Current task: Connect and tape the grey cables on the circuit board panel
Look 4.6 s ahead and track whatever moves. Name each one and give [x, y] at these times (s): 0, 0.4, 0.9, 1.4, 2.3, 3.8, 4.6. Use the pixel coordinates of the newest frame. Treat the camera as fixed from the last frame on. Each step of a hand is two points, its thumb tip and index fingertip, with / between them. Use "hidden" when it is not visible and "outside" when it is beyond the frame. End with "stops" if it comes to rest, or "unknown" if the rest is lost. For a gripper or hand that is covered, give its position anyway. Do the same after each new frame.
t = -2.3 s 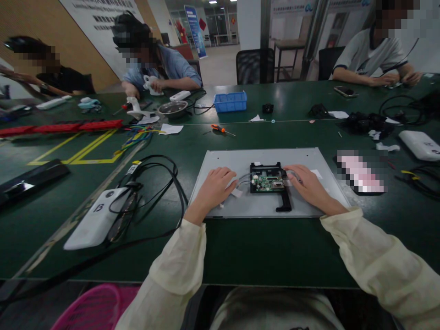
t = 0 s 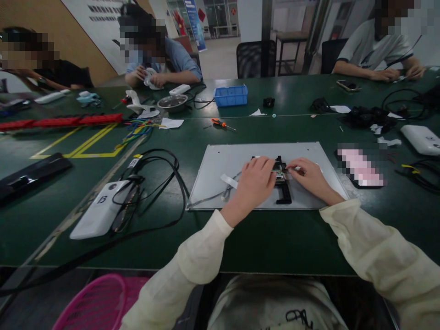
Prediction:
long white tape strip: [230, 182] [230, 182] [230, 182] [230, 182] [230, 182] hidden [222, 168]
short translucent tape piece: [289, 175] [289, 175] [289, 176] [297, 168] hidden hidden hidden
left hand: [273, 173]/[275, 165] [284, 182]/[285, 176] [282, 182]/[284, 177] [285, 184]/[285, 178] [285, 186]/[286, 183] [253, 184]/[251, 181] [226, 176]/[231, 176]
right hand: [291, 171]/[287, 170] [287, 176]/[285, 174] [290, 174]/[289, 174] [301, 164]/[299, 162] [260, 158]/[258, 160] [286, 170]/[278, 167] [289, 168]/[281, 165]

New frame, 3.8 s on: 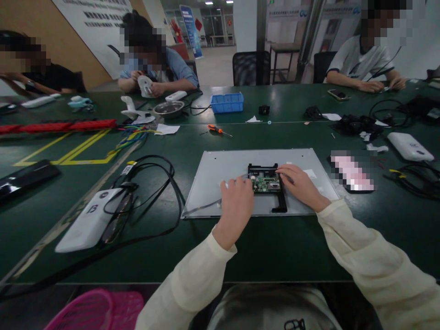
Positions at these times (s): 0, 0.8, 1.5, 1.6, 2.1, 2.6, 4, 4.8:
grey cables: [210, 204] [210, 204] [210, 204] [210, 204] [237, 181] [232, 187] [223, 198] [223, 200]
left hand: [251, 190]/[249, 188] [224, 183]/[229, 183] [253, 176]/[253, 175] [258, 171]/[259, 164] [235, 183]/[230, 175] [226, 185]/[228, 174] [264, 179]/[259, 166] [264, 180]/[257, 165]
right hand: [282, 177]/[275, 174] [285, 175]/[277, 171] [294, 170]/[289, 165] [292, 172]/[288, 165] [290, 174]/[287, 165] [292, 173]/[286, 166] [296, 172]/[289, 166] [290, 170]/[288, 167]

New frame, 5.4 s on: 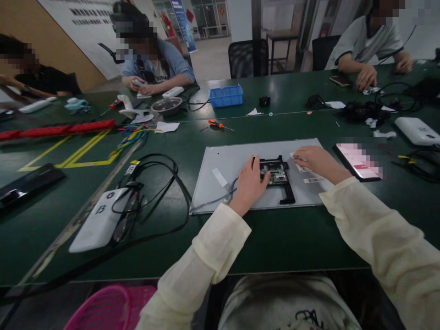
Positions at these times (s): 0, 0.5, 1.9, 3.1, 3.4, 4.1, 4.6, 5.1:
short translucent tape piece: hidden hidden hidden [302, 165] [304, 161] [290, 173] stops
left hand: [268, 173]/[260, 157] [267, 173]/[260, 157] [267, 175]/[259, 160] [273, 177]/[275, 162] [280, 182]/[285, 169] [280, 183]/[284, 169] [281, 185]/[290, 177] [282, 186]/[290, 179]

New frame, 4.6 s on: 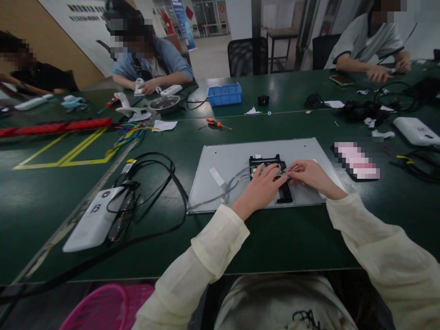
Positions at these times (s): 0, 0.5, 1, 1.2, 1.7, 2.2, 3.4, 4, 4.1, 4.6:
long white tape strip: [217, 176] [217, 176] [217, 176] [217, 176] [217, 176] [218, 174] [234, 188] [234, 190] [234, 190] [229, 188]
left hand: [278, 185]/[287, 177] [279, 186]/[287, 179] [276, 182]/[284, 173] [250, 169]/[256, 159] [216, 176]/[216, 165] [212, 166]/[213, 165] [233, 184]/[233, 186] [242, 197]/[231, 187] [243, 196]/[232, 186] [222, 174]/[219, 177]
right hand: [287, 174]/[288, 174] [290, 176]/[288, 176] [290, 173]/[289, 175] [291, 170]/[291, 172] [291, 170]/[289, 172] [291, 170]/[289, 172] stops

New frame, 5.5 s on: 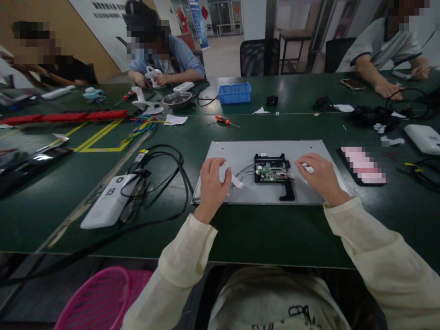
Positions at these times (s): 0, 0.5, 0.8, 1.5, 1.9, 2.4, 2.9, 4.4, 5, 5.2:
long white tape strip: [235, 181] [235, 181] [235, 180] hidden hidden hidden hidden [223, 167] stops
short translucent tape piece: [291, 173] [291, 173] [291, 173] [291, 173] [287, 170] [288, 172] [299, 164] hidden [304, 161] [304, 161]
grey cables: [239, 174] [239, 174] [239, 174] [237, 159] [240, 157] [241, 160] [240, 162] [221, 164] stops
left hand: [229, 170]/[227, 164] [230, 170]/[229, 163] [230, 171]/[231, 165] [235, 180]/[239, 174] [233, 178]/[237, 174] [234, 178]/[237, 175] [235, 178]/[237, 173] [264, 164]/[261, 150] [268, 170]/[265, 158] [267, 170]/[264, 159]
right hand: [299, 165]/[296, 166] [298, 167]/[293, 167] [295, 168]/[290, 169] [293, 164]/[289, 164] [293, 165]/[288, 165] [290, 173]/[287, 170] [299, 167]/[300, 168] [294, 158]/[289, 150] [262, 155]/[260, 157] [261, 154]/[260, 158]

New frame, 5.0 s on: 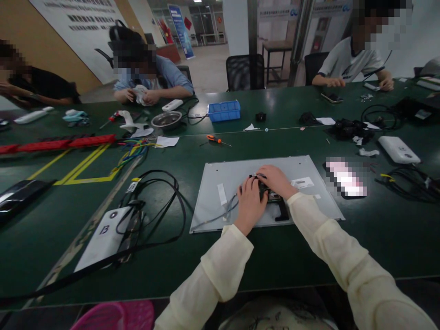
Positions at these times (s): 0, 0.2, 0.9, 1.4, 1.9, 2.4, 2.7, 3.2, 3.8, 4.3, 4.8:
small white tape piece: [256, 175] [255, 175] [287, 172] [287, 172] [287, 172] [287, 172] [287, 172] [286, 172] [270, 176] stops
left hand: [264, 192]/[261, 181] [264, 192]/[260, 182] [264, 192]/[260, 182] [264, 192]/[260, 182] [265, 193]/[261, 183] [265, 193]/[261, 183] [266, 194]/[261, 183] [265, 197]/[260, 184] [267, 201]/[265, 189] stops
right hand: [257, 176]/[256, 177] [257, 176]/[256, 179] [291, 174]/[286, 171] [294, 183]/[290, 177] [296, 185]/[292, 181] [303, 178]/[301, 176] [294, 178]/[290, 171] [291, 177]/[287, 175] [271, 177]/[268, 178] [270, 179]/[268, 181] [271, 178]/[266, 177]

